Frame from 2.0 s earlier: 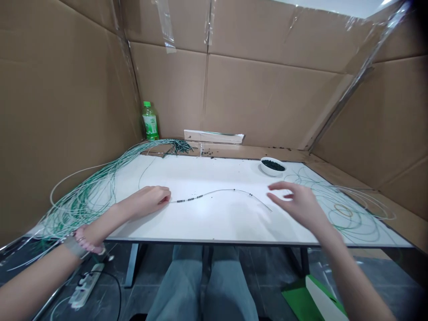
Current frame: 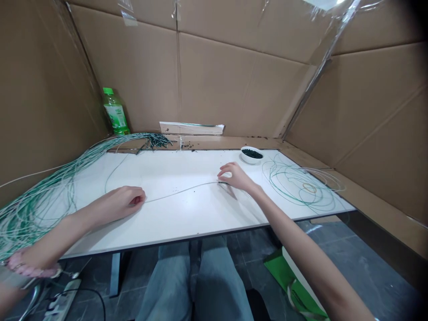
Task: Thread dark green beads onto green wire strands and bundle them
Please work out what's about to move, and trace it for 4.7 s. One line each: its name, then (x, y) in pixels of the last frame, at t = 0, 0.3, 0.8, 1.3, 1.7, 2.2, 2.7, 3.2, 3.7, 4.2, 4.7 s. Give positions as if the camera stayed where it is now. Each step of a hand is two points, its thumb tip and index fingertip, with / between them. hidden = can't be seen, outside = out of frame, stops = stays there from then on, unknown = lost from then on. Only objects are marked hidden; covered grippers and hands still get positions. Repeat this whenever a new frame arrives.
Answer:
beaded green wire strand: (147, 202) (148, 202) (148, 202) (149, 202) (146, 205) (158, 204) (157, 204) (157, 204) (158, 203) (157, 205) (157, 206)
right hand: (219, 175)/(220, 173) (217, 180)/(218, 178) (247, 183)/(251, 184) (246, 188)/(249, 189) (243, 177)/(245, 177) (239, 174)/(240, 177) stops

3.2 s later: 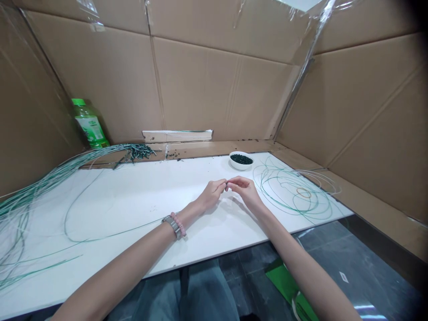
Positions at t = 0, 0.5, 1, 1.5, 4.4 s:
beaded green wire strand: (127, 231) (127, 231) (127, 233) (126, 234) (28, 180)
left hand: (226, 183)/(226, 192) (227, 178)/(227, 192) (231, 183)/(226, 196) (230, 182)/(226, 194) outside
right hand: (228, 180)/(227, 184) (227, 179)/(225, 183) (226, 182)/(226, 186) (226, 182)/(227, 186) (140, 141)/(143, 139)

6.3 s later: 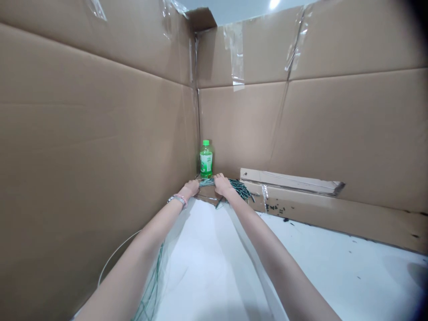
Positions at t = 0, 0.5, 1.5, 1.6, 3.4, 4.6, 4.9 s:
bundle of beaded green wires: (187, 200) (188, 199) (178, 203) (177, 204) (167, 155) (157, 159) (168, 187)
left hand: (201, 190)/(199, 186) (202, 189)/(199, 185) (201, 185)/(199, 183) (200, 185)/(198, 182) (199, 133)/(192, 137) (189, 139)/(181, 140) (194, 168)/(190, 171)
right hand: (211, 185)/(212, 180) (210, 186)/(211, 181) (202, 184)/(201, 178) (204, 184)/(203, 178) unknown

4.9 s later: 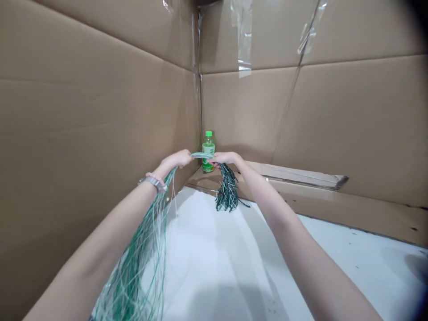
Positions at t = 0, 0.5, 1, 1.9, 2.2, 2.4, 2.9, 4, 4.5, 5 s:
bundle of beaded green wires: (169, 178) (183, 195) (182, 195) (257, 198) stops
left hand: (196, 160)/(191, 163) (199, 177)/(195, 174) (204, 172)/(201, 167) outside unknown
right hand: (205, 164)/(206, 165) (210, 169)/(211, 165) (308, 169)/(302, 162) unknown

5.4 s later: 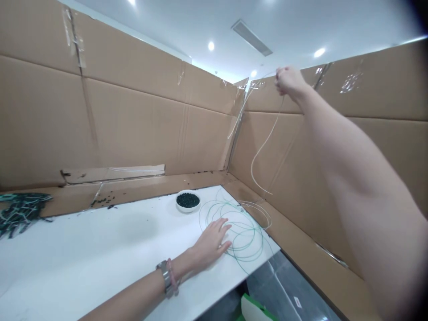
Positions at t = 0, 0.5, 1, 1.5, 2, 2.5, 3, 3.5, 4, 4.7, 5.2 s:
plain green wire strand: (276, 82) (176, 109) (42, 167) outside (6, 217) (37, 222) outside outside outside outside outside
left hand: (230, 242)/(231, 227) (165, 108)/(175, 110) (50, 191)/(30, 230) unknown
right hand: (278, 66)/(270, 75) (184, 103)/(202, 100) (76, 142)/(107, 150) (99, 120)/(146, 126) (133, 109)/(172, 118) (155, 127)/(182, 131) (165, 205)/(185, 208) (81, 310)/(75, 318) (133, 242)/(134, 239) (183, 203)/(187, 199) (184, 195)/(187, 193)

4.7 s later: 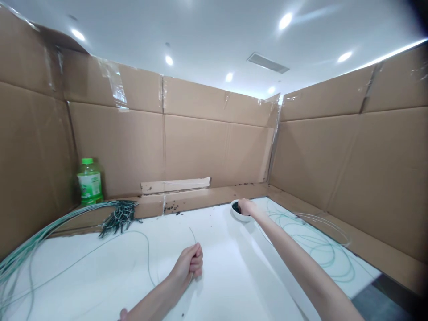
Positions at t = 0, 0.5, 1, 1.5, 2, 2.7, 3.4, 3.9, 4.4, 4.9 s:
pinch of dark green beads: hidden (242, 207) (226, 223) (225, 224) (225, 226) stops
right hand: (237, 213)/(238, 209) (237, 205)/(238, 204) (222, 221)/(222, 221) (224, 221)/(224, 220) (223, 221)/(223, 220) (222, 222)/(222, 220) (224, 216)/(225, 215) (224, 217)/(225, 215) (223, 223)/(224, 221) (237, 207)/(239, 204)

